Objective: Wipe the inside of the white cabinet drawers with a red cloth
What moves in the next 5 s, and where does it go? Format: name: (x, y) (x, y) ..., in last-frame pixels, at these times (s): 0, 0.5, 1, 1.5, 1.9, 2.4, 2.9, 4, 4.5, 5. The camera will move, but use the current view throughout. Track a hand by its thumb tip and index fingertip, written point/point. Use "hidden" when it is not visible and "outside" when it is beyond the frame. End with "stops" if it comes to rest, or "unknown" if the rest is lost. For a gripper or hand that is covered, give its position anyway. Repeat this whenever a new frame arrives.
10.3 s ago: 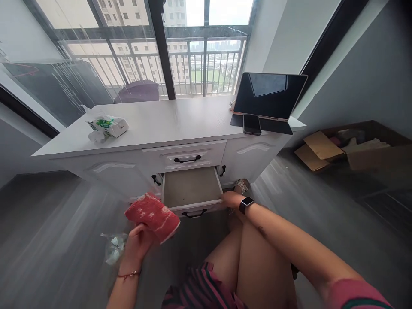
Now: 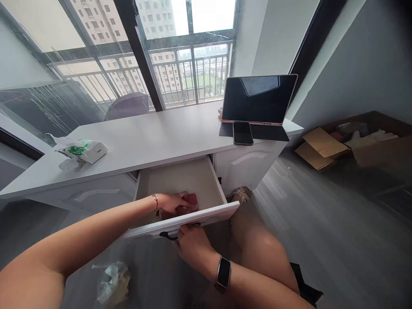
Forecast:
red cloth: (185, 204) (173, 180) (168, 192) (162, 208) (155, 215) hidden hidden (216, 224) (151, 240) (154, 226)
left hand: (177, 213)/(193, 207) (171, 186)/(183, 181) unknown
right hand: (176, 242)/(179, 237) (176, 242)/(180, 239) (176, 242)/(180, 239) (175, 243)/(180, 237) (193, 250)/(188, 245) (230, 202)/(226, 201) (236, 201)/(231, 203) (241, 196)/(230, 202) stops

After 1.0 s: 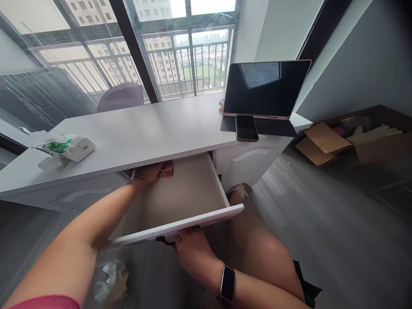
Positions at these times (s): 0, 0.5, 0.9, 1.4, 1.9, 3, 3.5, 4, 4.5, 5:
red cloth: (165, 192) (158, 210) (149, 219) hidden hidden (216, 225) (147, 243) (148, 231) (200, 224) (147, 242)
white drawer with black handle: (177, 229) (176, 227) (175, 235) (175, 240) (175, 241) (174, 235) (173, 237) (173, 235) (170, 237) (171, 232)
right hand: (173, 248)/(178, 244) (172, 249)/(178, 242) (192, 261)/(186, 255) (234, 207)/(228, 204) (241, 206)/(234, 206) (246, 200)/(233, 205) (245, 203)/(232, 206) stops

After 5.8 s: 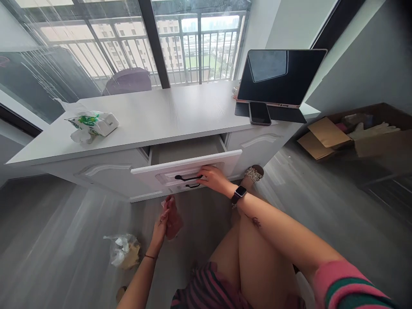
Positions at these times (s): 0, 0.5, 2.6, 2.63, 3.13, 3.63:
red cloth: (172, 218) (178, 238) (182, 191) (182, 187) (209, 181) (210, 191)
white drawer with black handle: (189, 172) (186, 151) stops
white drawer with black handle: (193, 185) (193, 185) (204, 206) (202, 205) (200, 206) hidden
left hand: (167, 211)/(168, 200) (175, 234)/(176, 228) (180, 193)/(176, 185) (181, 189)/(177, 182) (209, 186)/(210, 181) (209, 198)/(219, 198)
right hand: (196, 179)/(198, 178) (192, 156)/(194, 157) (192, 221)/(193, 213) (192, 221)/(193, 213) (187, 221)/(188, 209) unknown

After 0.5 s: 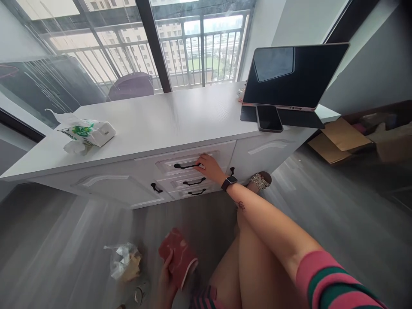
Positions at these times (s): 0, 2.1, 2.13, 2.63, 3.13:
red cloth: (179, 256) (183, 207) (182, 203) (213, 191) (214, 201)
white drawer with black handle: (194, 180) (206, 220) (205, 220) (203, 220) hidden
left hand: (176, 252)/(177, 243) (180, 210)/(176, 201) (182, 206)/(177, 197) (213, 197)/(214, 190) (214, 210)/(224, 209)
right hand: (194, 166)/(196, 166) (194, 237)/(196, 228) (194, 238)/(196, 228) (189, 237)/(191, 223) unknown

